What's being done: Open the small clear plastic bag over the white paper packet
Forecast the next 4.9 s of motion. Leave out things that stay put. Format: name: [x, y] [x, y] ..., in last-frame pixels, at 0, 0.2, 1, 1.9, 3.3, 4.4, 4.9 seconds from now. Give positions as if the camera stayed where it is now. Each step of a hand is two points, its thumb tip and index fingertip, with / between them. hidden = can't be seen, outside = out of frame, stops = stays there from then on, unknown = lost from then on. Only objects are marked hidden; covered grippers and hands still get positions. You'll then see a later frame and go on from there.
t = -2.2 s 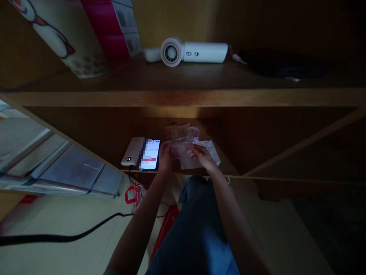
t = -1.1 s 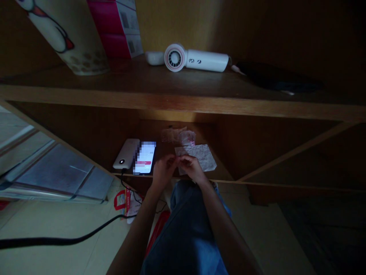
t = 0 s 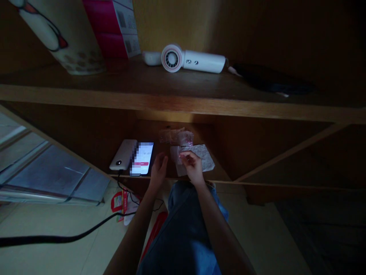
small clear plastic bag: [177, 155] [177, 155] [177, 153] [179, 149] [175, 149] [167, 158] hidden
left hand: [166, 158]/[166, 154] [168, 158]/[166, 153] [172, 155]/[166, 150] [175, 156]/[171, 145] [169, 152]/[167, 144] [180, 179]/[176, 164] [173, 166]/[176, 157]
right hand: [182, 155]/[179, 156] [181, 156]/[179, 155] [186, 150]/[180, 152] [188, 147]/[184, 151] [184, 150]/[182, 155] [187, 148]/[188, 151] [184, 149]/[186, 150]

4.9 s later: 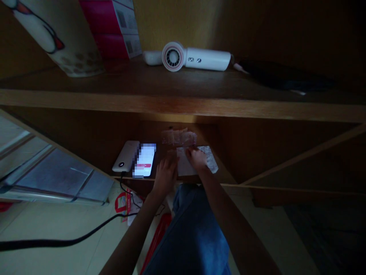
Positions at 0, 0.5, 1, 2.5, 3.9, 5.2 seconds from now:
small clear plastic bag: [169, 137] [169, 137] [170, 137] [181, 152] [175, 156] [177, 155]
left hand: [176, 168]/[179, 158] [170, 150]/[172, 144] [176, 146]/[176, 143] [180, 154]/[179, 151] [179, 155]/[180, 157] [176, 158]/[178, 158]
right hand: [187, 150]/[189, 151] [187, 149]/[189, 143] [188, 150]/[190, 142] [189, 152]/[187, 155] [183, 156]/[180, 159] [189, 155]/[187, 155]

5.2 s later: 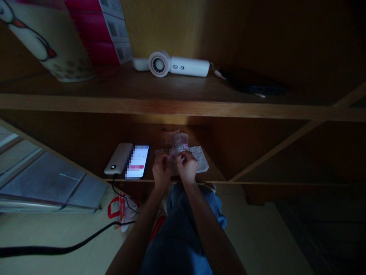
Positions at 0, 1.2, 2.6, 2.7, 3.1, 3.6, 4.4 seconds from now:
small clear plastic bag: [168, 154] [165, 152] [164, 152] [163, 152] [164, 151] [167, 151] [172, 144]
left hand: [168, 158]/[170, 158] [158, 153]/[159, 154] [157, 154]/[157, 155] [157, 154]/[157, 154] [158, 152]/[158, 153] [161, 151]/[160, 151] [164, 150]/[165, 146]
right hand: [180, 155]/[179, 155] [178, 153]/[176, 154] [175, 153]/[176, 155] [174, 153]/[176, 156] [174, 153]/[175, 152] [174, 153]/[173, 155] [180, 148]/[178, 146]

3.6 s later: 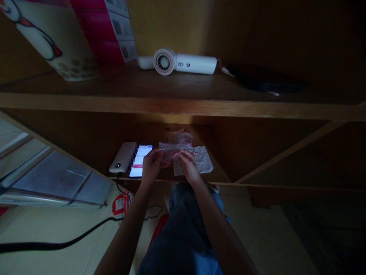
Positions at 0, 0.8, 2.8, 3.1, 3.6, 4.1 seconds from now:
small clear plastic bag: [170, 150] [176, 144] [176, 138] [161, 140] [159, 151] [163, 155]
left hand: [164, 151]/[164, 151] [167, 150]/[169, 145] [168, 140]/[168, 140] [157, 148]/[155, 149] [162, 157]/[159, 160] [173, 158]/[171, 161]
right hand: [178, 153]/[177, 155] [183, 148]/[181, 146] [187, 143]/[191, 146] [192, 144]/[195, 143] [189, 142]/[189, 148] [187, 149]/[188, 150]

